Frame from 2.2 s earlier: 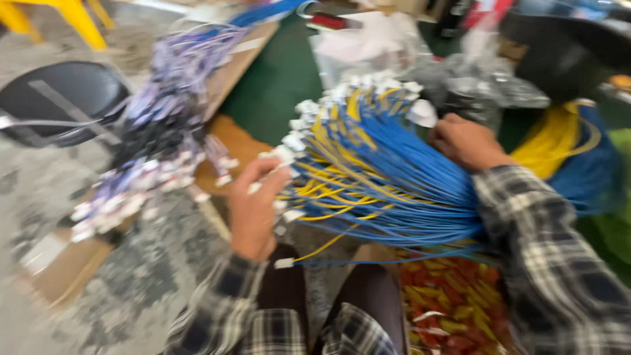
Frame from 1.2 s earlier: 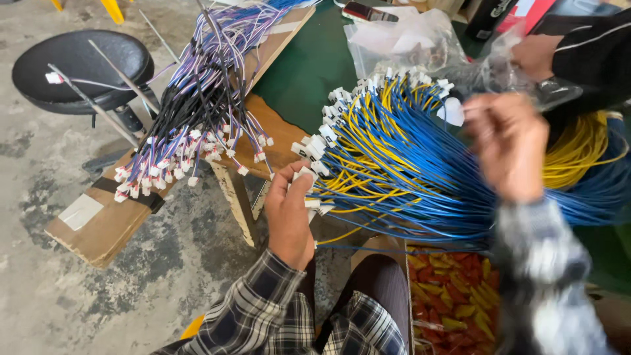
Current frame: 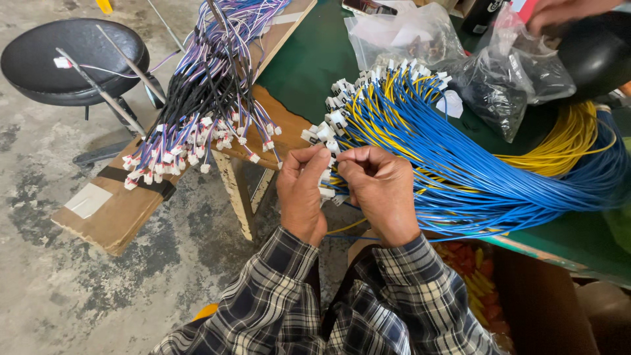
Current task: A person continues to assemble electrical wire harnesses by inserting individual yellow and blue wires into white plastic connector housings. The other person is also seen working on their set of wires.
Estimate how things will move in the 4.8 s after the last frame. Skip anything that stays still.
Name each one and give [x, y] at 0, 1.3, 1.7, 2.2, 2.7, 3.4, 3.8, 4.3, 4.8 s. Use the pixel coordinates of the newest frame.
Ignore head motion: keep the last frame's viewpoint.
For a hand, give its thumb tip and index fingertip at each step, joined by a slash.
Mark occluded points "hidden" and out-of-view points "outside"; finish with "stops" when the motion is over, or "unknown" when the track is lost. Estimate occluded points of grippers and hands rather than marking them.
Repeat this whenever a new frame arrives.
blue and yellow wire bundle with white connectors: [444, 168] [447, 165] [449, 162] [431, 153] [438, 155] [455, 168] [452, 165] [453, 165] [469, 165]
left hand: [327, 150]/[319, 148] [323, 152]/[316, 149] [321, 151]/[320, 150] [318, 174]/[300, 170] [322, 186]/[325, 172] [317, 150]/[310, 157] [318, 149]/[311, 157] [322, 149]/[318, 161] [327, 158]/[322, 165]
right hand: [341, 166]/[339, 157] [337, 161]/[340, 160] [327, 165]/[339, 155] [449, 114]/[443, 111] [479, 135]/[477, 133] [336, 167]/[334, 157] [336, 162]/[337, 162] [331, 168]/[336, 160] [328, 173]/[330, 158]

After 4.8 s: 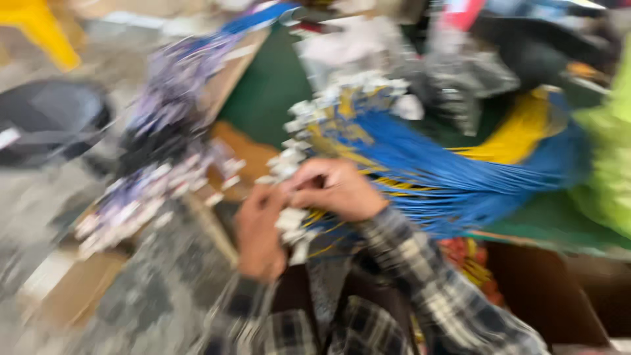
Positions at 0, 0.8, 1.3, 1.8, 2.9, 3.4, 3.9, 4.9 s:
blue and yellow wire bundle with white connectors: [414, 168] [389, 163] [385, 174] [410, 172] [404, 172] [415, 169] [391, 161] [412, 161]
left hand: [283, 187]/[280, 194] [283, 233]/[267, 229] [281, 183]/[268, 174] [270, 184]/[264, 181] [271, 183]/[271, 184] [272, 190]/[275, 190] [291, 222]/[277, 220] [303, 196]/[295, 201]
right hand: [284, 203]/[284, 188] [423, 124]/[414, 114] [428, 105]/[429, 106] [291, 194]/[290, 192] [284, 202]/[284, 201] [282, 202]/[281, 191] [430, 120]/[422, 113] [280, 105]/[292, 125]

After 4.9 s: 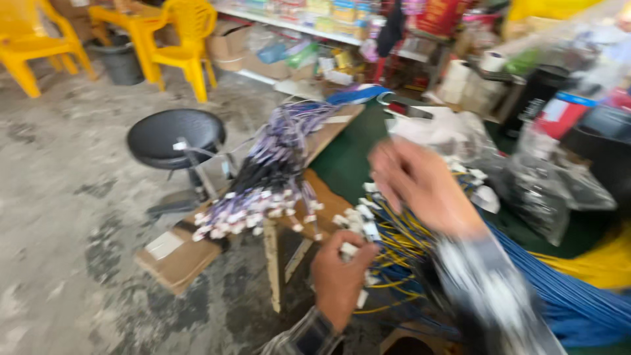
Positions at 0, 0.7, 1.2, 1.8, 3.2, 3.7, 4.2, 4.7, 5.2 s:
blue and yellow wire bundle with white connectors: [493, 251] [482, 267] [492, 264] [493, 263] [503, 252] [487, 243] [470, 251] [499, 260] [495, 260]
left hand: [376, 248]/[367, 249] [367, 233]/[366, 226] [358, 231]/[355, 225] [361, 231]/[358, 227] [364, 249]/[351, 227] [377, 246]/[373, 234] [367, 239]/[359, 230] [369, 226]/[365, 220] [367, 225]/[363, 221]
right hand: [385, 167]/[390, 184] [390, 258]/[384, 255] [374, 257]/[377, 250] [378, 242]/[378, 247] [379, 227]/[387, 222] [526, 236]/[526, 232] [519, 238]/[515, 231] [389, 245]/[389, 231] [381, 240]/[387, 234]

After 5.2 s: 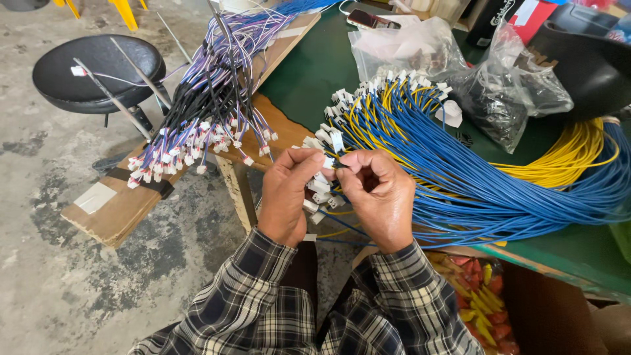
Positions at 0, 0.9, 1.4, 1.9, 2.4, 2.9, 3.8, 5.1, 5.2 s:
blue and yellow wire bundle with white connectors: [449, 176] [450, 172] [455, 173] [451, 160] [425, 163] [432, 165] [449, 167] [430, 168] [419, 168]
left hand: [321, 156]/[317, 152] [317, 158]/[315, 157] [324, 170]/[330, 162] [316, 194]/[296, 163] [330, 227]/[310, 207] [334, 167]/[324, 149] [330, 146]/[326, 143] [318, 195]/[308, 200] [317, 202]/[305, 203]
right hand: [335, 170]/[340, 162] [329, 179]/[338, 168] [325, 185]/[333, 173] [382, 152]/[380, 143] [471, 155]/[472, 153] [478, 141]/[482, 138] [342, 169]/[344, 166] [485, 140]/[481, 133] [467, 152]/[467, 145]

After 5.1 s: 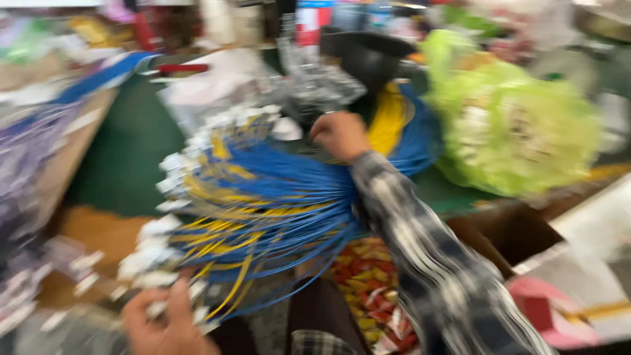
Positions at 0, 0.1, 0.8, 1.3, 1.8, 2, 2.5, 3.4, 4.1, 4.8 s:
right hand: [311, 141]/[306, 136] [309, 154]/[307, 148] [305, 153]/[307, 152] [313, 153]/[314, 150] [319, 133]/[317, 130] [320, 130]/[312, 127] [317, 128]/[318, 131] [314, 139]/[312, 139] [319, 141]/[307, 123] [322, 127]/[315, 125]

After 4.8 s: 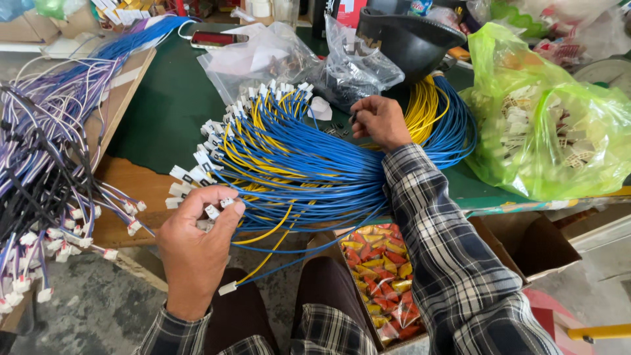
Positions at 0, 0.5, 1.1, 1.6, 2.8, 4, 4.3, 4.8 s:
blue and yellow wire bundle with white connectors: [315, 166] [307, 170] [323, 174] [319, 174] [322, 177] [330, 166] [317, 173] [318, 173]
small black connector clip: [353, 117] [311, 147] [231, 205] [230, 205] [220, 213] hidden hidden hidden
left hand: [236, 203]/[233, 197] [230, 206]/[222, 200] [215, 194]/[208, 198] [215, 193]/[210, 198] [256, 283]/[221, 254] [230, 151]/[224, 145] [219, 155]/[214, 139] [220, 154]/[210, 148]
right hand: [358, 115]/[351, 112] [353, 117]/[347, 111] [234, 207]/[233, 202] [234, 208]/[231, 207] [224, 218]/[232, 211] [344, 134]/[342, 127] [340, 134]/[348, 129] [346, 134]/[346, 129]

